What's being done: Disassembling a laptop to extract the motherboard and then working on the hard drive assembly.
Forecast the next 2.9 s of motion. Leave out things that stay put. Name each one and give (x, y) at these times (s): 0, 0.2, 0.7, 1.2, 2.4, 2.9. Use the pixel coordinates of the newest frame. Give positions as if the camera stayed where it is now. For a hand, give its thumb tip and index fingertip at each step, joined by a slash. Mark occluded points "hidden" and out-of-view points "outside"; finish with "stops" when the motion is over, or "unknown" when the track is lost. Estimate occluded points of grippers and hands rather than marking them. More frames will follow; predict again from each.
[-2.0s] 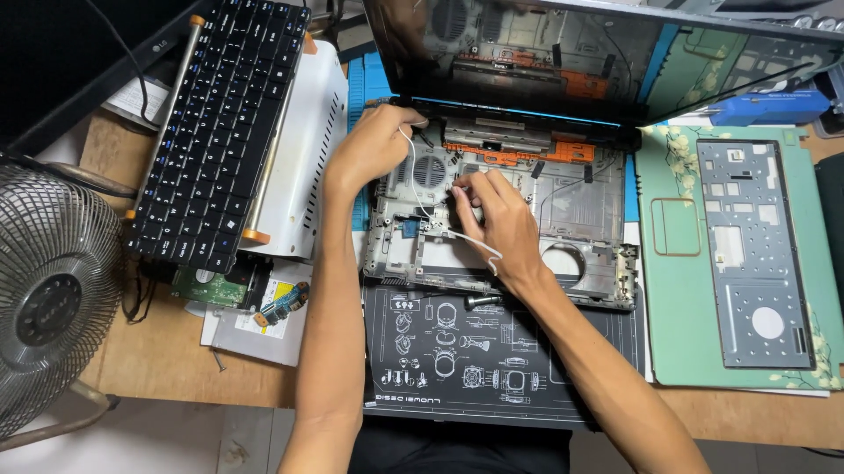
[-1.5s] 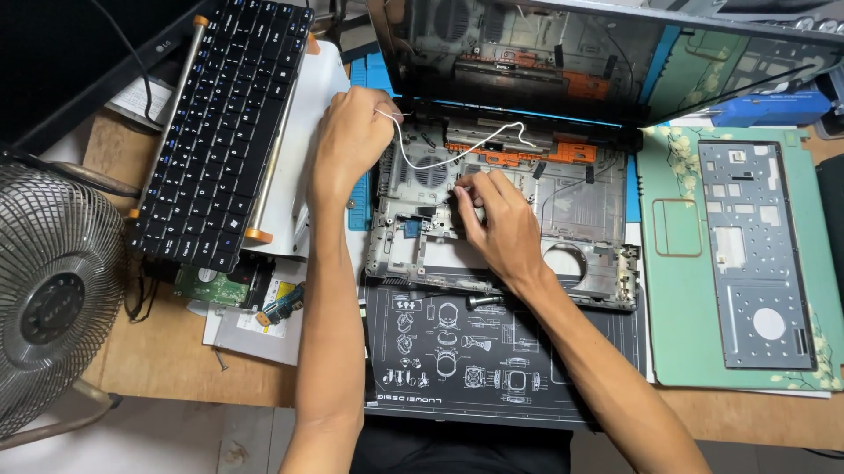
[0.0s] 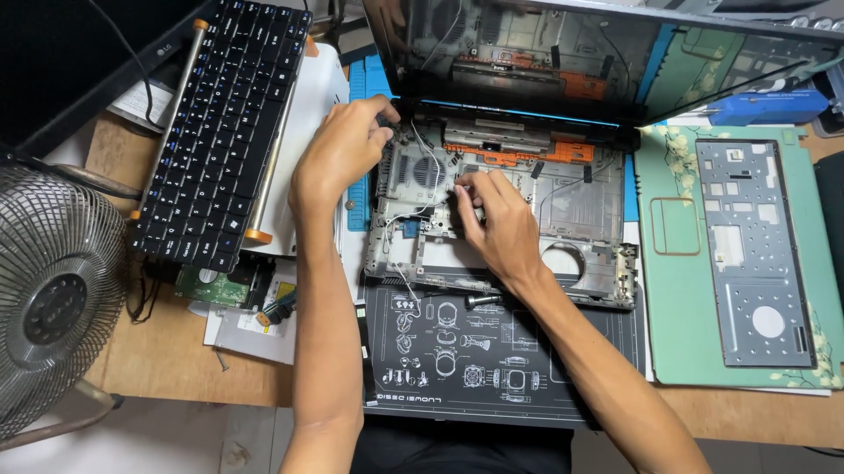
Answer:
left hand: (384, 129)/(398, 124) (393, 137)/(400, 131) (385, 145)/(379, 137) (376, 159)/(370, 150) (355, 161)/(366, 160) (358, 162)/(372, 167)
right hand: (461, 192)/(459, 190) (460, 192)/(458, 189) (459, 194)/(456, 190) (465, 188)/(459, 182) (644, 33)/(674, 2) (639, 27)/(653, 27)

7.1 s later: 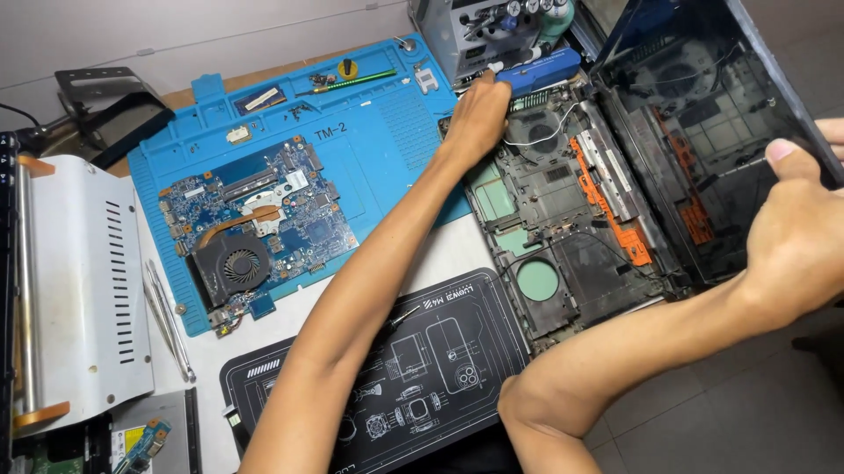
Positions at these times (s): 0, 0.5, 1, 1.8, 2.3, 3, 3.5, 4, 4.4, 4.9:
open laptop chassis with screen: (600, 198) (595, 192) (572, 201) stops
2.5-inch hard drive: (59, 445) (59, 445) (59, 445) (59, 445) (59, 445) (59, 445) (59, 445) (47, 465) (38, 469) outside
left hand: (482, 119)/(492, 114) (492, 116)/(499, 114) (386, 140)/(396, 127) (204, 233)/(214, 223) (229, 231)/(237, 229) (203, 282)/(214, 279) outside outside outside outside

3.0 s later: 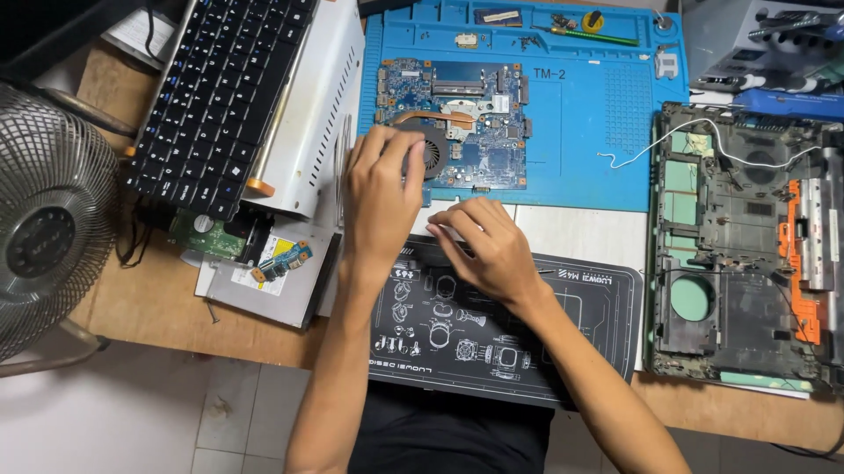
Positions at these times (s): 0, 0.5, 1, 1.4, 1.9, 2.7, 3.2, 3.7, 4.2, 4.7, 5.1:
2.5-inch hard drive: (216, 237) (216, 237) (209, 234) (204, 234) (258, 263) (452, 163) (549, 131) (558, 128) (545, 119) (521, 116) (503, 107)
perforated metal drive caddy: hidden hidden hidden hidden (262, 271) (453, 170) (551, 140) (560, 135) (544, 125) (520, 122) (501, 117)
left hand: (417, 145)/(421, 148) (168, 241)/(183, 250) (179, 237)/(166, 225) (166, 234)/(156, 222) (153, 250)/(173, 238) (301, 266)/(287, 243) (480, 205)/(471, 206) (524, 81)/(523, 94) (503, 66)/(509, 56) (485, 70)/(533, 83) (465, 62)/(522, 78)
right hand: (432, 227)/(430, 227) (272, 275)/(270, 240) (229, 277)/(243, 216) (222, 281)/(236, 222) (274, 311)/(289, 235) (464, 217)/(484, 151) (531, 172)/(583, 138) (532, 166)/(588, 137) (517, 158)/(575, 129) (502, 153)/(555, 117) (514, 112)/(534, 62)

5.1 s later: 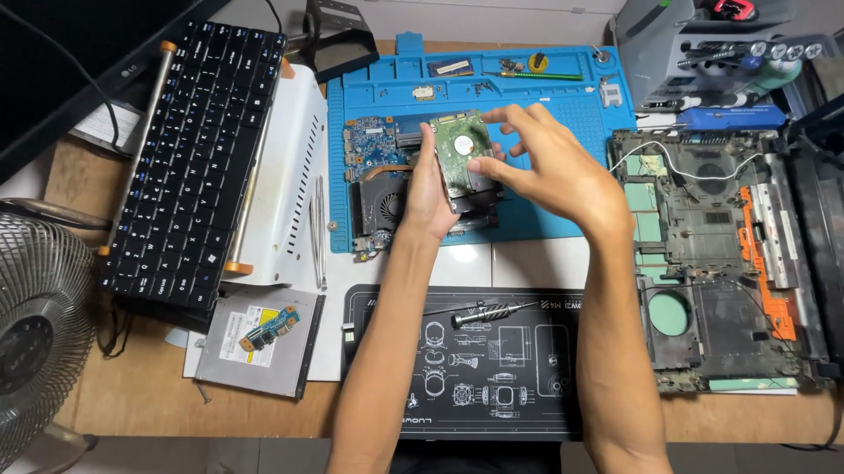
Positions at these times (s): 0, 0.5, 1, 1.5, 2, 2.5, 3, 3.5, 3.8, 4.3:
2.5-inch hard drive: (466, 157) (466, 165) (471, 161) (476, 159) (605, 50) (596, 82) (582, 66) (540, 75) (573, 57) (520, 106)
perforated metal drive caddy: (466, 165) (466, 173) (468, 172) (470, 176) (463, 167) (459, 163) (462, 161) (454, 158) (453, 156) (464, 145)
left hand: (423, 120)/(480, 126) (433, 129)/(484, 132) (445, 125)/(486, 126) (441, 121)/(488, 124) (426, 122)/(490, 121) (421, 119)/(468, 104) (421, 119)/(490, 135) (419, 126)/(479, 129) (419, 132)/(479, 124) (434, 122)/(462, 99)
right hand: (474, 168)/(486, 119) (470, 201)/(485, 129) (470, 226)/(477, 116) (475, 212)/(470, 101) (622, 64)/outside (627, 72)/(603, 67) (609, 47)/(607, 62) (557, 90)/(571, 44) (590, 40)/(566, 64) (500, 113)/(512, 70)

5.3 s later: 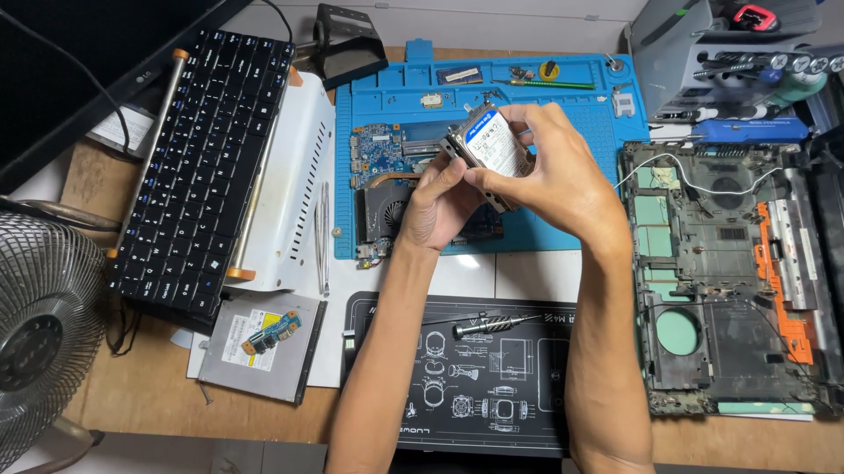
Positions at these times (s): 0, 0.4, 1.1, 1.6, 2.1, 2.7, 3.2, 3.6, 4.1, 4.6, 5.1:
2.5-inch hard drive: (491, 153) (489, 152) (486, 152) (472, 152) (457, 151) (459, 144) (457, 141) (449, 139) (444, 143) (420, 138) (393, 134)
perforated metal drive caddy: (475, 165) (473, 164) (471, 164) (467, 160) (457, 155) (460, 152) (458, 149) (451, 146) (445, 150) (421, 145) (394, 140)
black and silver precision screwdriver: (489, 325) (489, 325) (489, 325) (489, 325) (489, 325) (489, 325) (489, 325) (489, 325) (489, 325) (481, 326) (490, 281)
left hand: (462, 161)/(482, 132) (452, 160)/(483, 137) (456, 161)/(480, 136) (432, 155)/(473, 128) (410, 147)/(463, 107) (409, 137)/(434, 103) (406, 137)/(440, 116) (400, 136)/(425, 112) (393, 137)/(428, 109) (366, 134)/(399, 110) (339, 134)/(371, 106)
right hand: (473, 179)/(494, 124) (469, 178)/(494, 115) (467, 178)/(496, 109) (459, 178)/(475, 107) (520, 157)/(504, 127) (517, 171)/(505, 134) (513, 175)/(506, 133) (509, 181)/(505, 138) (516, 202)/(522, 197) (491, 343)/(482, 307) (494, 295)/(491, 284)

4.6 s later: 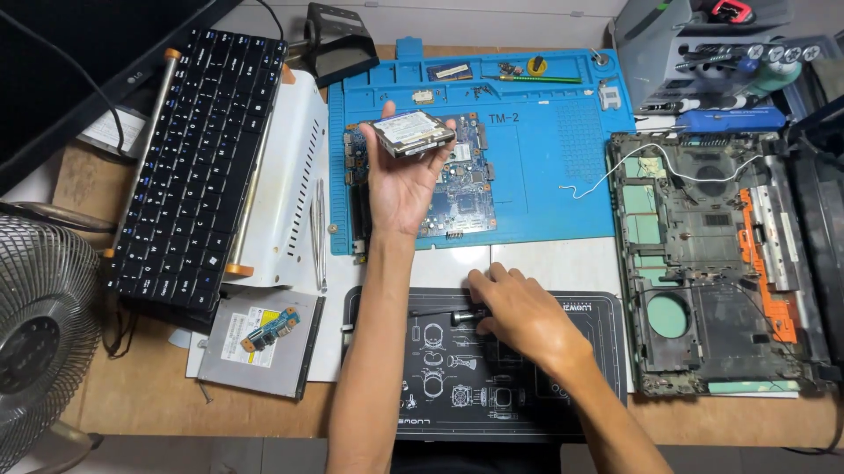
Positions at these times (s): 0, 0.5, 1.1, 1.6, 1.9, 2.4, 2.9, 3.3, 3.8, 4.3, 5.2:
2.5-inch hard drive: (413, 132) (386, 128) (421, 137) (424, 136) (424, 137) (433, 136) (452, 133) (452, 134) (430, 136) (409, 135) (401, 143)
perforated metal drive caddy: (414, 138) (387, 135) (422, 144) (425, 143) (425, 144) (430, 136) (452, 130) (452, 131) (430, 133) (409, 132) (401, 140)
black and silver precision screwdriver: (477, 315) (484, 268) (536, 172) (504, 93) (552, 128) (486, 119) (494, 105) (508, 104) (492, 108) (488, 115) (481, 113)
left hand: (359, 129)/(391, 104) (332, 129)/(363, 102) (371, 126)/(398, 102) (377, 124)/(403, 101) (377, 123)/(402, 101) (416, 122)/(419, 101) (435, 124)/(427, 92) (443, 133)/(430, 104) (415, 125)/(414, 114) (392, 125)/(391, 115) (387, 130)/(373, 118)
right hand: (487, 331)/(478, 297) (489, 283)/(486, 272) (521, 164)/(557, 177) (538, 94)/(548, 96) (537, 72)/(506, 84) (452, 163)/(470, 144) (473, 136)/(481, 131) (465, 128)/(474, 124) (501, 114)/(489, 107) (486, 125)/(494, 107) (475, 119)/(474, 97)

